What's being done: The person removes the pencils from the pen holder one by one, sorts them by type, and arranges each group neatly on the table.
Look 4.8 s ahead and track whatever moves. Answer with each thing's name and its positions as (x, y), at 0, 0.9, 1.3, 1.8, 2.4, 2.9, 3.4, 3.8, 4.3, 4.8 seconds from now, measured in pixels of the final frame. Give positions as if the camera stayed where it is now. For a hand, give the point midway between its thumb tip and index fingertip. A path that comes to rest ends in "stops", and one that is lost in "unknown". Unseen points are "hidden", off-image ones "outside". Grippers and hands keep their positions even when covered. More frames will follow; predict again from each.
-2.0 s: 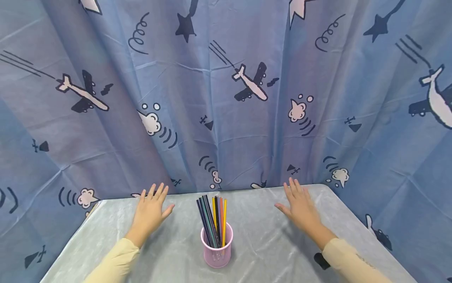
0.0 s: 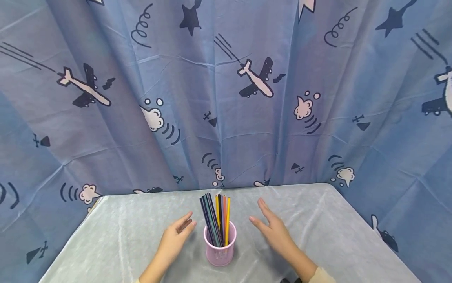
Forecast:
yellow pencil with blue eraser: (227, 222) (227, 222) (227, 222) (227, 222) (228, 222) (229, 221) (240, 205) (254, 196) (255, 214) (253, 227)
left hand: (202, 216) (212, 223) (213, 225) stops
right hand: (261, 207) (248, 212) (244, 213) (237, 209) (236, 207) (237, 202) (251, 186) (265, 178) (262, 190) (258, 203)

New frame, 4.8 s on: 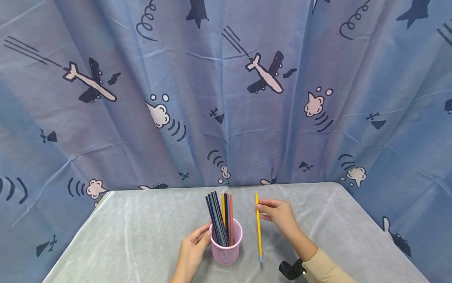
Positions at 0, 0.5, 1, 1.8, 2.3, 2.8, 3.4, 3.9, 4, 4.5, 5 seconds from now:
yellow pencil with blue eraser: (259, 227) (258, 237) (256, 242) (254, 244) stops
coral pencil with yellow eraser: (232, 219) (232, 219) (232, 219) (232, 219) (232, 219) (232, 219) (232, 219) (231, 219) (231, 219) (232, 218) (238, 205)
right hand: (265, 203) (262, 213) (261, 219) (257, 223) (258, 221) (255, 207) (243, 203) (239, 203) (238, 203) (239, 201) (246, 186)

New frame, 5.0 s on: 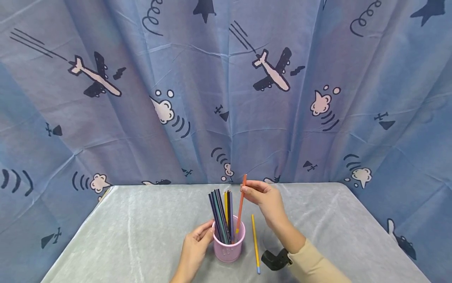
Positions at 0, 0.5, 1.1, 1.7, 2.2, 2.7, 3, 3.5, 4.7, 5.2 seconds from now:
coral pencil with yellow eraser: (242, 204) (256, 193) (266, 207) (265, 222) (266, 232) (266, 239) (265, 241) stops
right hand: (250, 185) (265, 175) (272, 185) (271, 197) (271, 208) (271, 215) (269, 219) (268, 221) (258, 205) (245, 202)

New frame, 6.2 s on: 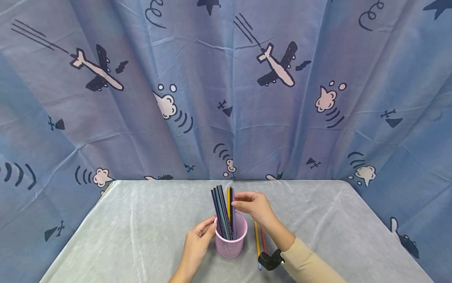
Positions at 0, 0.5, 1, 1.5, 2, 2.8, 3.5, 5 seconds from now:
purple pencil with pink eraser: (234, 213) (236, 212) (237, 208) (242, 201) (252, 197) (269, 207) (273, 218) (272, 236)
right hand: (241, 199) (243, 195) (246, 189) (250, 184) (261, 181) (277, 187) (279, 195) (276, 215)

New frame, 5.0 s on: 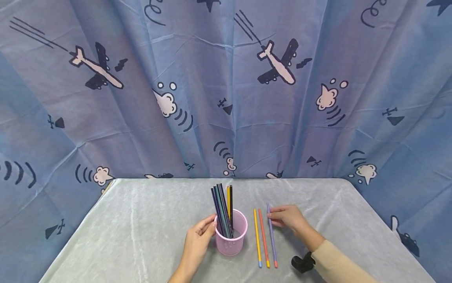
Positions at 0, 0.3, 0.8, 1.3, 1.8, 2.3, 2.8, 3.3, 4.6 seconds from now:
black pencil: (232, 210) (232, 210) (232, 210) (232, 210) (232, 210) (232, 210) (232, 210) (232, 210) (241, 205)
right hand: (276, 214) (276, 215) (275, 216) (274, 209) (260, 199) (249, 198) (242, 197) (239, 198) (250, 191)

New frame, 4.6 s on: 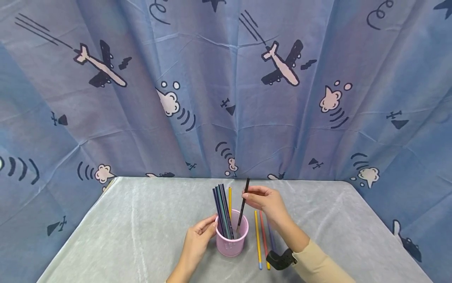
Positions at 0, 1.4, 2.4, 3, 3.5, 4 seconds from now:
black pencil: (243, 206) (271, 195) (284, 214) (284, 227) (283, 231) (281, 233)
right hand: (251, 192) (281, 182) (289, 196) (288, 209) (287, 213) (284, 215)

